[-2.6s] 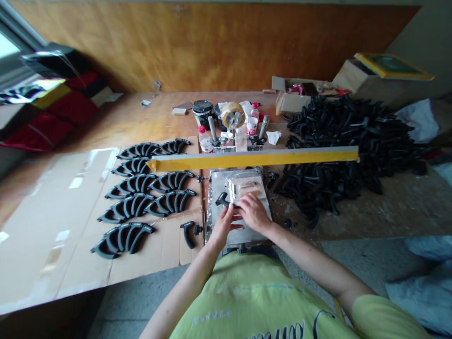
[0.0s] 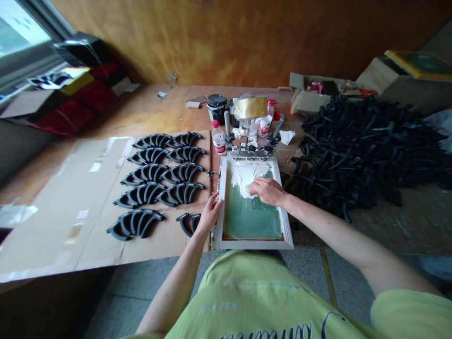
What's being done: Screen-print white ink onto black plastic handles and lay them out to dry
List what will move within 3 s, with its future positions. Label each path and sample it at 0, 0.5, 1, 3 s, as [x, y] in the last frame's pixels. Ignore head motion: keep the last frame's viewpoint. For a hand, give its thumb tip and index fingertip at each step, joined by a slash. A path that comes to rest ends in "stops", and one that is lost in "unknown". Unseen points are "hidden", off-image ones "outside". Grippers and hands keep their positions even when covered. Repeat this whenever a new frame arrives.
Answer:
screen-printing frame with yellow edge: [252, 202] [254, 201] [275, 158] [256, 205]
small wooden squeegee: [251, 189] [251, 181] [254, 138] [254, 138]
left hand: [223, 200]/[220, 193] [223, 199]/[219, 191] [204, 156]/[214, 156] [214, 197]/[219, 192]
right hand: [258, 188]/[254, 190] [251, 184]/[247, 180] [277, 168]/[277, 162] [281, 165]/[281, 154]

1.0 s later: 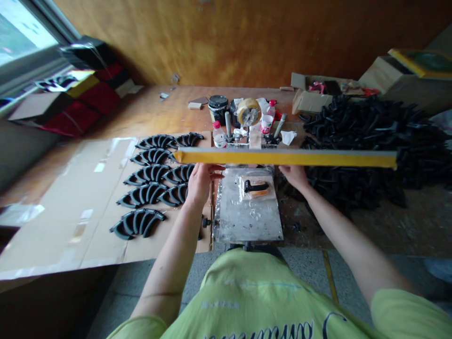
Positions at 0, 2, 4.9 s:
screen-printing frame with yellow edge: [275, 158] [256, 205] [280, 153]
left hand: [205, 156]/[215, 156] [215, 197]/[220, 192] [170, 228]/[169, 239]
right hand: [278, 168]/[278, 163] [282, 165]/[282, 155] [287, 181]/[287, 181]

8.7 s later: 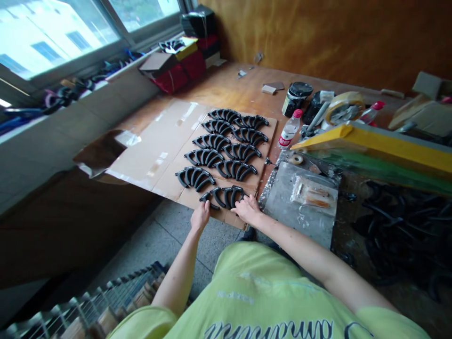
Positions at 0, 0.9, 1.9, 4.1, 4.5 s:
large taped cardboard sheet: [191, 153] [191, 153] [191, 153] [128, 142] [141, 147]
left hand: [208, 201]/[209, 207] [216, 201]/[212, 198] [224, 200]/[222, 195] [69, 170]/[51, 173] [110, 183]/[106, 187]
right hand: [231, 210]/[239, 209] [234, 205]/[239, 203] [227, 205]/[226, 200] [236, 174]/[236, 176] [232, 152]/[235, 150]

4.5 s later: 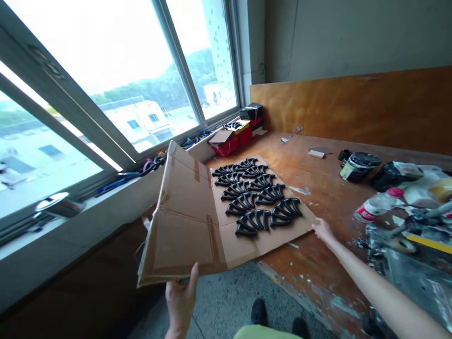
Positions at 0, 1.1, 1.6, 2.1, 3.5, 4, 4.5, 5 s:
large taped cardboard sheet: [218, 215] [234, 225] [244, 205] [248, 202] [283, 222] [280, 219] [270, 218] [270, 218]
left hand: [197, 266]/[188, 269] [140, 205]/[161, 200] [147, 226]/[159, 233] [239, 248]/[238, 249] [311, 316]/[305, 313] [311, 312]/[312, 314] [325, 338]/[309, 334] [445, 295]/[408, 275]
right hand: [308, 225]/[307, 220] [355, 262]/[340, 254] [327, 181]/[323, 178] [320, 182]/[326, 181] [399, 289]/[394, 271] unknown

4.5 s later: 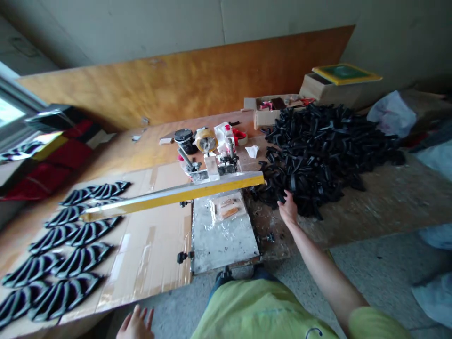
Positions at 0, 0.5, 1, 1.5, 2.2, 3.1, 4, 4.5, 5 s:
screen-printing frame with yellow edge: [185, 194] [185, 194] [197, 190] [204, 224] [220, 226] [212, 229] [205, 184] [205, 184] [216, 224]
small wooden squeegee: [212, 169] [212, 169] [212, 169] [212, 169] [207, 200] [180, 183] stops
black plastic handle: hidden [219, 207] [218, 209] hidden hidden hidden [169, 236] [167, 245] [167, 245]
black plastic handle: hidden hidden hidden hidden hidden hidden [263, 197] [219, 209] hidden
left hand: [142, 302]/[131, 313] [163, 223]/[159, 222] [142, 190]/[157, 186] [162, 217]/[176, 216] [191, 230]/[192, 223] [170, 222]/[180, 217] [174, 235]/[175, 246] [146, 205]/[159, 203] [165, 223]/[179, 220]
right hand: [280, 202]/[285, 193] [227, 212]/[219, 209] [224, 213]/[219, 209] unknown

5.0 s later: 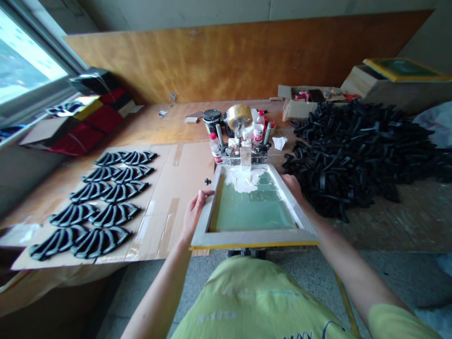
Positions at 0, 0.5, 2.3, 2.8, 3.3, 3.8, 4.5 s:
screen-printing frame with yellow edge: [250, 203] [248, 207] [252, 161] [252, 161] [252, 200] [249, 206] [250, 208]
small wooden squeegee: [246, 155] [240, 181] [247, 148] [247, 148] [247, 148] [242, 184] [243, 173]
black plastic handle: hidden hidden [281, 184] [260, 189] hidden hidden hidden
left hand: [204, 192]/[213, 193] [220, 208]/[216, 202] unknown
right hand: [278, 175]/[273, 171] [248, 184]/[245, 185] [282, 190]/[281, 188] [267, 190]/[262, 184] [277, 177]/[272, 176] [250, 186]/[247, 187] [243, 181]/[240, 171]

